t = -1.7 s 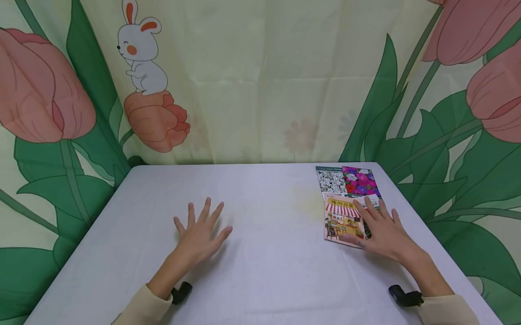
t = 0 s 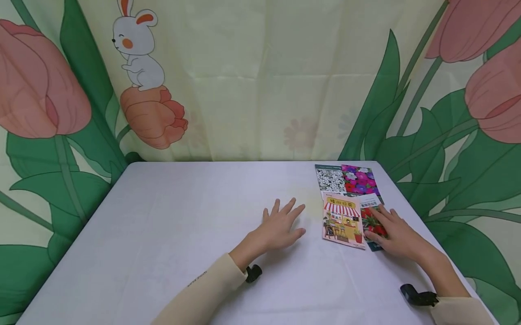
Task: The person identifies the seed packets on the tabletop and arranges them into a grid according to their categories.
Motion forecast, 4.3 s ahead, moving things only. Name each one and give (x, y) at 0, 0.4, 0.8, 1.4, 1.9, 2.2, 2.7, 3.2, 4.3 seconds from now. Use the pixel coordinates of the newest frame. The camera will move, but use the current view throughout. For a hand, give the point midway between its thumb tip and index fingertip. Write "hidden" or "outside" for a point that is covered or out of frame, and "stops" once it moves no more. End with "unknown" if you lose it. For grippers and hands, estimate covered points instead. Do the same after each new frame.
pink seed packet with striped awning: (343, 221) (343, 221) (343, 221) (343, 221) (341, 222) (340, 223) (333, 226) (322, 229) (293, 233)
left hand: (308, 218) (329, 220) (345, 222) (358, 231) (358, 238) (357, 239) (350, 243) (339, 245) (307, 249)

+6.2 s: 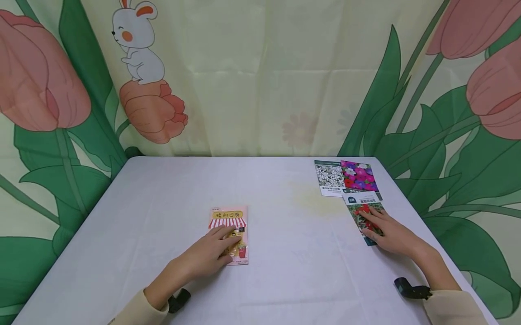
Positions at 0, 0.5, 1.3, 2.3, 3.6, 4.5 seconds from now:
pink seed packet with striped awning: (228, 235) (214, 237) hidden (213, 237) stops
seed packet with red flowers: (367, 218) (367, 218) (367, 219) (358, 223) (343, 224) (327, 229)
left hand: (237, 250) (224, 252) unknown

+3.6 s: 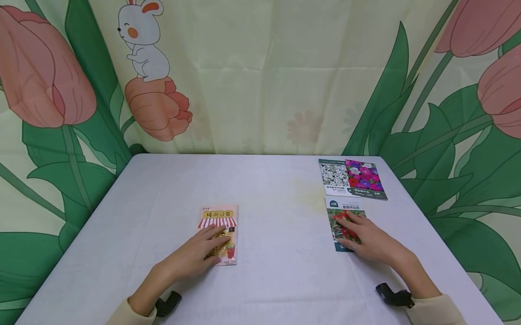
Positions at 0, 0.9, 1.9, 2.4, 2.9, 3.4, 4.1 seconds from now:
seed packet with red flowers: (348, 224) (331, 228) (319, 232) (314, 232) (310, 232) (308, 232) (305, 231)
right hand: (339, 234) (322, 236) (309, 240) (304, 240) (301, 239) (299, 240) (294, 239)

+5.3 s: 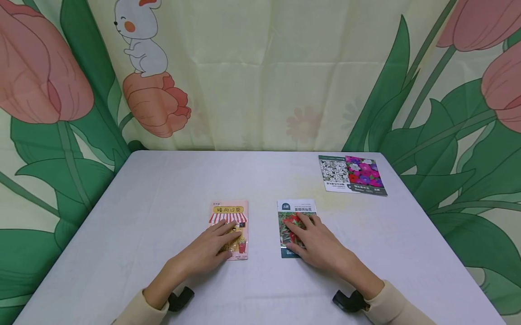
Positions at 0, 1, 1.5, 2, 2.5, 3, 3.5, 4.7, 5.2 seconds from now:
seed packet with white flowers: (335, 172) (335, 172) (335, 172) (335, 172) (334, 172) (333, 172) (327, 172) (309, 172) (298, 173)
right hand: (288, 235) (295, 230) (319, 206) (328, 192) (333, 182) (334, 182) (326, 183) (307, 183) (297, 184)

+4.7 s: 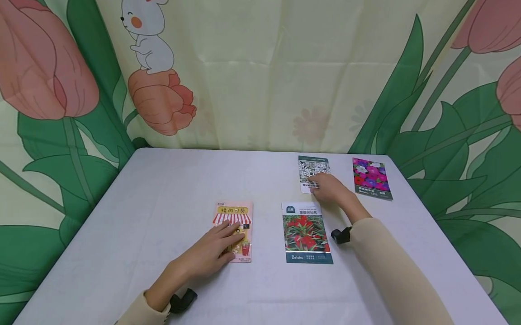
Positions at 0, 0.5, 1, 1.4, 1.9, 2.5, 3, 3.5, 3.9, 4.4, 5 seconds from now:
seed packet with white flowers: (315, 174) (304, 174) (297, 174) (288, 175) (279, 175) (269, 175) (260, 175) (251, 175) (245, 174) (241, 175) (238, 174)
right hand: (313, 185) (302, 186) (294, 186) (286, 186) (277, 187) (264, 186) (255, 186) (247, 186) (241, 186) (237, 186) (234, 184)

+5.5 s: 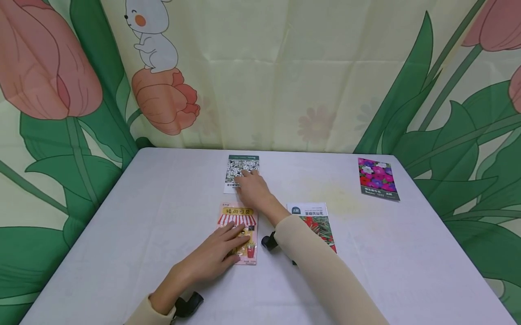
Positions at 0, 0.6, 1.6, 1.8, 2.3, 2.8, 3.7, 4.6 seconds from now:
seed packet with purple and pink flowers: (378, 179) (378, 179) (376, 177) (376, 176) (374, 177) (360, 175) (338, 174) (325, 174)
right hand: (237, 183) (277, 172) (376, 182) (377, 184) (374, 183) (359, 181) (337, 180) (324, 180)

